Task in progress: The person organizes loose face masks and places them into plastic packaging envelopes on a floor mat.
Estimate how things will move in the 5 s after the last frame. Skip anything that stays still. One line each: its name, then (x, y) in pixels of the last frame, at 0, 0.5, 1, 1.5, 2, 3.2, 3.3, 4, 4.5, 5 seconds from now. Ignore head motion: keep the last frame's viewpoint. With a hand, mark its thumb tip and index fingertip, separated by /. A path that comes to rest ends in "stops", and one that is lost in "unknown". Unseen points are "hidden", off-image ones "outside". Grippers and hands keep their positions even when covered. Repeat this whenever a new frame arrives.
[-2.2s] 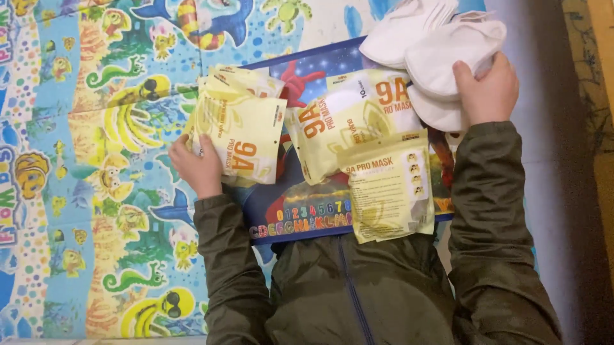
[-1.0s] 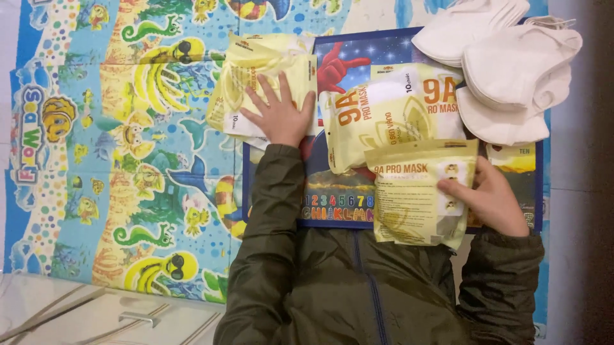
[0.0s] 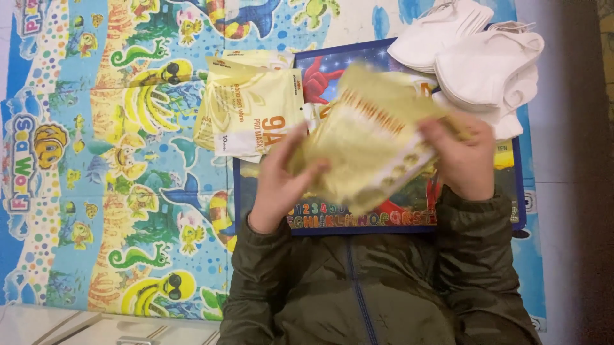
yellow 9A mask packet: (376, 139) (335, 138) (375, 176) (342, 144) (327, 137) (378, 173) (366, 175) (333, 177) (237, 113) (271, 112)
stack of white masks: hidden hidden hidden hidden hidden hidden hidden hidden (384, 119) (379, 148)
left hand: (325, 168)/(307, 121) (335, 149)/(352, 143) (346, 191)/(352, 182) (307, 160)/(313, 160) (355, 162)/(356, 162) (335, 192)/(305, 158) (323, 179)/(288, 137) (264, 165)/(271, 180) (177, 122)/(188, 131) (232, 110)/(226, 117)
right hand: (419, 124)/(421, 129) (344, 185)/(340, 163) (410, 165)/(404, 169) (355, 164)/(373, 138) (369, 166)/(358, 158) (401, 169)/(396, 158) (393, 169)/(389, 156) (358, 211)/(361, 175) (397, 127)/(393, 102) (384, 151)/(395, 154)

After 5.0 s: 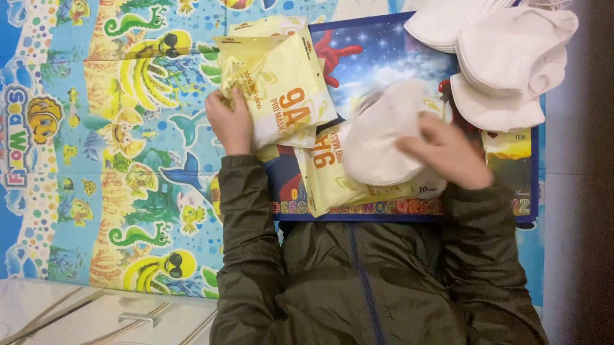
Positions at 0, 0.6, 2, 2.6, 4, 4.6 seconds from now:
yellow 9A mask packet: (276, 91) (282, 87) (293, 78) stops
yellow 9A mask packet: (343, 172) (343, 172) (363, 120) (358, 173) (332, 178) (328, 182)
stack of white masks: (391, 134) (385, 45) (402, 52) stops
left hand: (235, 87)/(228, 96) (314, 115)/(288, 74) (297, 111)/(301, 103) (336, 133)/(334, 133) (366, 169)/(362, 182) (365, 186)/(354, 188)
right hand: (397, 137)/(408, 141) (402, 47)/(426, 66) (415, 156)/(420, 134) (373, 150)/(377, 146) (367, 178)/(366, 167) (372, 185)/(360, 183)

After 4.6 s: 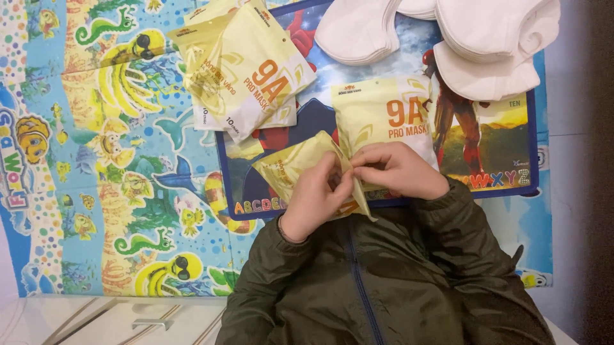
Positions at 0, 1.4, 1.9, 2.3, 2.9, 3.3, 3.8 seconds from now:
yellow 9A mask packet: (307, 174) (306, 183) (342, 156) (340, 158) (161, 114) (237, 67) (239, 68)
stack of white masks: hidden hidden hidden hidden (451, 74) (387, 18) (379, 24)
left hand: (349, 174)/(338, 176) (366, 192)/(354, 206) (301, 162)/(300, 164) (262, 159)/(273, 182) (122, 147)/(143, 159) (204, 91)/(170, 85) (230, 110)/(204, 95)
right hand: (356, 172)/(344, 171) (347, 180)/(342, 178) (358, 162)/(352, 135) (352, 174)/(348, 120) (456, 89)/(458, 84) (405, 4)/(430, 2) (431, 18)/(434, 23)

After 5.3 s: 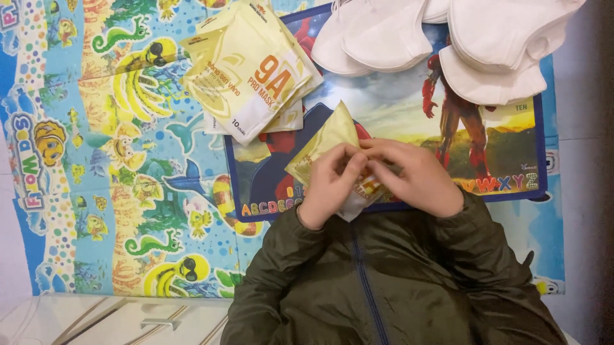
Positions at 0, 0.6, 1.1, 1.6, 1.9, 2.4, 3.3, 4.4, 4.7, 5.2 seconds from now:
yellow 9A mask packet: (336, 158) (333, 170) (332, 169) (328, 163) (325, 165) (331, 160) (350, 159) (331, 159) (336, 164) (343, 175)
left hand: (365, 154)/(366, 159) (357, 160)/(354, 172) (361, 171)/(355, 185) (369, 169)/(353, 182) (367, 168)/(352, 191) (368, 169)/(356, 196) (305, 156)/(303, 152) (321, 167)/(289, 161) (323, 170)/(293, 159) (324, 174)/(303, 176)
right hand: (372, 163)/(361, 157) (362, 182)/(362, 161) (368, 172)/(360, 171) (371, 169)/(372, 176) (373, 166)/(372, 169) (382, 153)/(374, 154) (413, 166)/(414, 151) (451, 172)/(446, 156) (433, 164)/(422, 148) (344, 165)/(325, 150)

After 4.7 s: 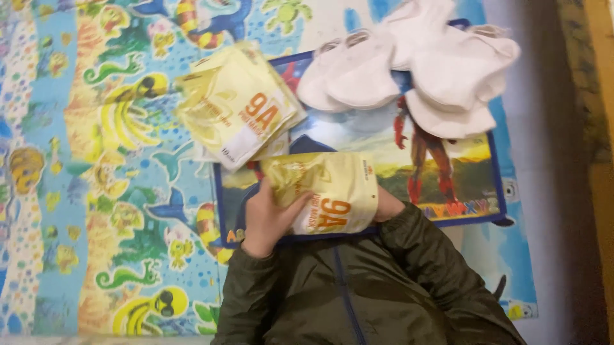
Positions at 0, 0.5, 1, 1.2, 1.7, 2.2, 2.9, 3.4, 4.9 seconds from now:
yellow 9A mask packet: (321, 194) (336, 200) (318, 209) (251, 196) (242, 105) (244, 107) (238, 106) (243, 106) (259, 113)
stack of white masks: hidden hidden hidden (376, 223) (371, 184) (372, 181) (370, 180) (368, 168) (325, 141)
left hand: (309, 199)/(281, 189) (310, 202)/(291, 205) (265, 194)/(262, 192) (193, 215)/(190, 212) (208, 134)/(155, 126) (289, 98)/(261, 73) (286, 95)/(256, 71) (285, 92)/(254, 70) (299, 146)/(315, 136)
right hand: (409, 193)/(399, 179) (329, 194)/(311, 180) (343, 235)/(319, 220) (381, 231)/(356, 219) (371, 195)/(365, 169) (372, 191)/(367, 163) (370, 187)/(367, 166) (375, 172)/(373, 153) (311, 158)/(324, 143)

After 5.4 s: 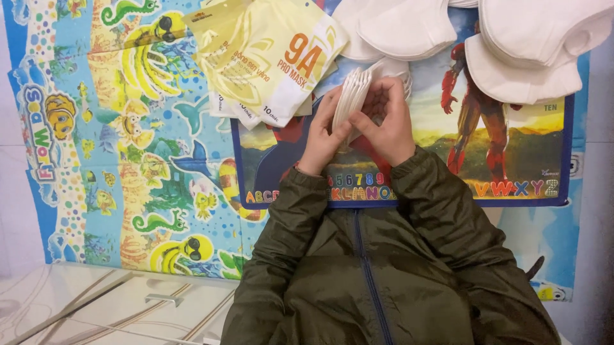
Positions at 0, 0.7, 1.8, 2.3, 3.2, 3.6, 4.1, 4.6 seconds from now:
left hand: (351, 122)/(346, 84) (353, 127)/(344, 85) (342, 116)/(338, 88) (352, 120)/(342, 88) (362, 128)/(337, 85) (333, 116)/(335, 85) (351, 121)/(341, 88) (333, 118)/(340, 85)
right hand: (350, 114)/(371, 88) (352, 112)/(373, 87) (377, 95)/(374, 73) (358, 106)/(376, 73) (354, 115)/(377, 72) (371, 105)/(383, 68) (356, 110)/(374, 71) (364, 106)/(377, 71)

